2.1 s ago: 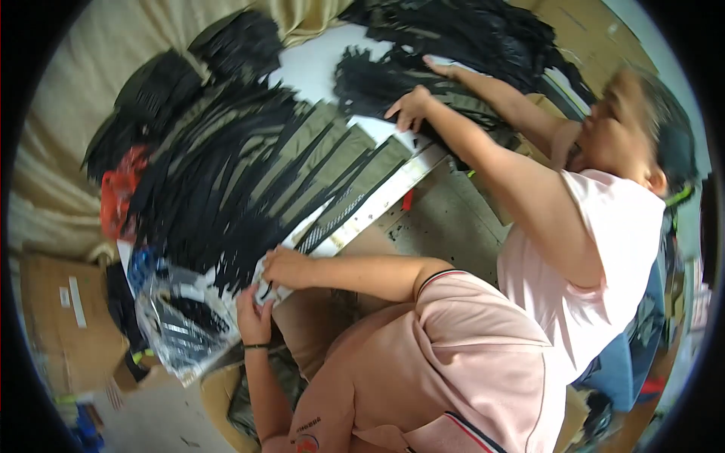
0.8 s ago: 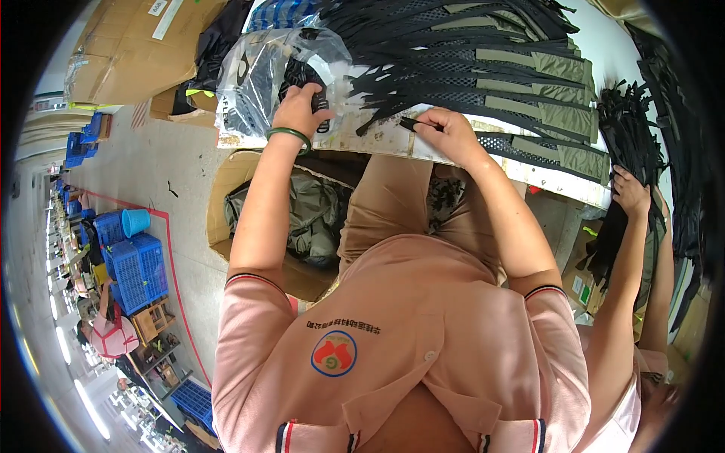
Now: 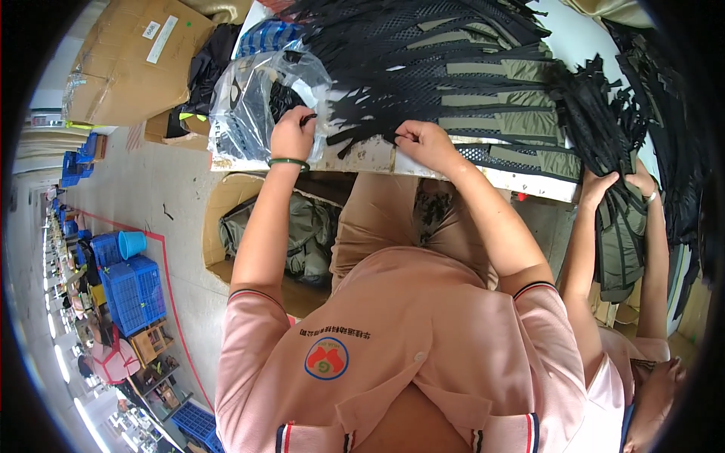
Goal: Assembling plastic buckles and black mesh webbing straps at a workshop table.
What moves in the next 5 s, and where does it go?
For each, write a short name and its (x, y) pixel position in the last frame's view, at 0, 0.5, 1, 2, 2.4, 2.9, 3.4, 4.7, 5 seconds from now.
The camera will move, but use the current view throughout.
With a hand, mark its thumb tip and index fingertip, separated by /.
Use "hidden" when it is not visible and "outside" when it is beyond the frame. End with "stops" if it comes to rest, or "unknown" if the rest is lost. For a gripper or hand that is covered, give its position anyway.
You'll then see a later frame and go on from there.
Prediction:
olive and black mesh strap: (493, 155) (482, 158) (485, 156) (505, 164) (508, 163) (510, 165) (510, 165) (502, 160) (504, 159)
black plastic buckle: (307, 119) (381, 147) (380, 147) (398, 142) (404, 144) (406, 148) (409, 148) (432, 141) (432, 146)
left hand: (315, 120)/(310, 114) (376, 146)/(376, 144) (375, 144)/(374, 142) (388, 130)/(394, 132) (394, 131)/(405, 134) (400, 137)/(413, 145) (402, 139)/(411, 144) (426, 154)/(419, 142) (432, 162)/(427, 141)
right hand: (399, 143)/(400, 139) (392, 140)/(393, 133) (393, 138)/(394, 133) (413, 149)/(407, 148) (417, 154)/(412, 150) (421, 153)/(415, 148) (421, 153)/(417, 150) (427, 152)/(442, 139) (441, 137)/(441, 129)

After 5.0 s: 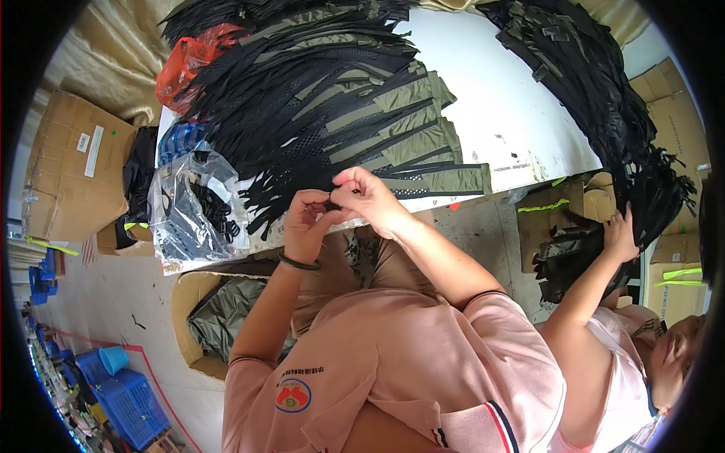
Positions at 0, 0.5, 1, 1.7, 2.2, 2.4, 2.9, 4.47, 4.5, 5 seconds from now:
olive and black mesh strap: (417, 181) (426, 188) (366, 278) stops
olive and black mesh strap: hidden hidden (364, 168) (383, 158) (374, 201) (396, 200) (391, 195) (422, 201) stops
black plastic buckle: (332, 203) (340, 223) (277, 296) hidden hidden hidden hidden hidden hidden hidden
left hand: (338, 217)/(326, 201) (338, 239)/(331, 226) (269, 291)/(263, 289) (283, 191)/(278, 185) (291, 226)/(292, 221) (303, 219)/(300, 214) (226, 233)/(219, 213) (307, 205)/(318, 206) (308, 206)/(320, 207) (310, 210)/(319, 210)
right hand: (335, 193)/(335, 185) (335, 196)/(335, 198) (390, 226)/(389, 224) (390, 155)/(384, 144) (367, 195)/(359, 176) (313, 219)/(307, 208) (305, 212)/(304, 209) (327, 212)/(321, 209) (328, 212)/(322, 209) (329, 218)/(322, 214)

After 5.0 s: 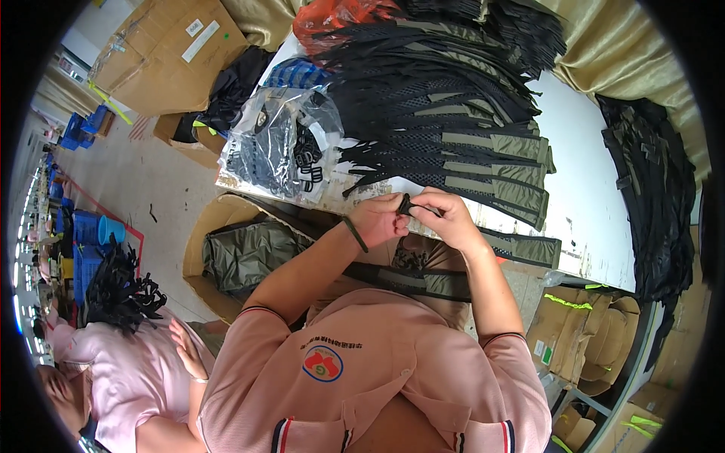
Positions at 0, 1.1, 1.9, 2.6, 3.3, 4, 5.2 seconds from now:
olive and black mesh strap: (496, 243) (498, 247) (492, 245) (481, 236) (481, 237) (448, 255) (397, 283)
olive and black mesh strap: hidden hidden hidden (450, 184) (450, 184) (450, 184) (463, 208)
black plastic buckle: (404, 205) (403, 220) (403, 214) (405, 206) (419, 204) (380, 220) hidden
left hand: (398, 200)/(407, 204) (401, 210)/(408, 217) (397, 205)/(405, 211) (403, 195)/(399, 194) (421, 225)/(418, 207) (382, 236)/(390, 220) (378, 203)/(373, 213)
right hand: (415, 215)/(410, 208) (413, 231)/(413, 232) (414, 219)/(412, 216) (410, 215)/(415, 207) (422, 208)/(433, 201) (434, 215)/(430, 212) (435, 208)/(441, 192)

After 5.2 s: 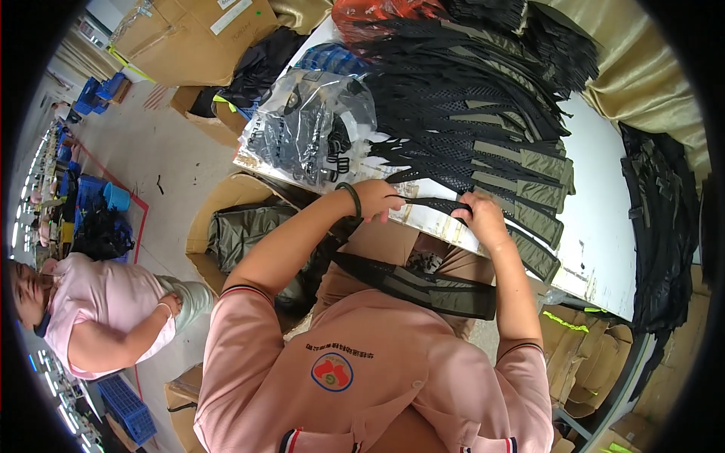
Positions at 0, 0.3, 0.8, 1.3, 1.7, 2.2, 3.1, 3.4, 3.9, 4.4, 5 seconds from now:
olive and black mesh strap: (485, 220) (473, 226) (480, 230) (485, 230) (491, 232) (498, 238) (501, 245) (503, 244) (498, 236) stops
black plastic buckle: hidden hidden hidden hidden (348, 163) (384, 169) (431, 193) (428, 197) (427, 202) (439, 205) (434, 211)
left hand: (402, 205)/(395, 214) (403, 207)/(398, 212) (409, 193)/(404, 188) (346, 158)/(341, 150) (348, 179)/(346, 160) (383, 177)/(381, 171) (422, 201)/(425, 189) (421, 201)/(424, 191) (423, 194)/(423, 195) (428, 214)/(429, 208) (422, 221)/(423, 214)
right hand: (457, 216)/(464, 201) (415, 210)/(416, 206) (420, 211)/(415, 203) (415, 204)/(414, 198) (414, 206)/(415, 202) (419, 200)/(418, 200) (439, 198)/(432, 193) (433, 206)/(433, 201) (430, 218)/(432, 209) (433, 219)/(447, 212) (428, 223)/(445, 218)

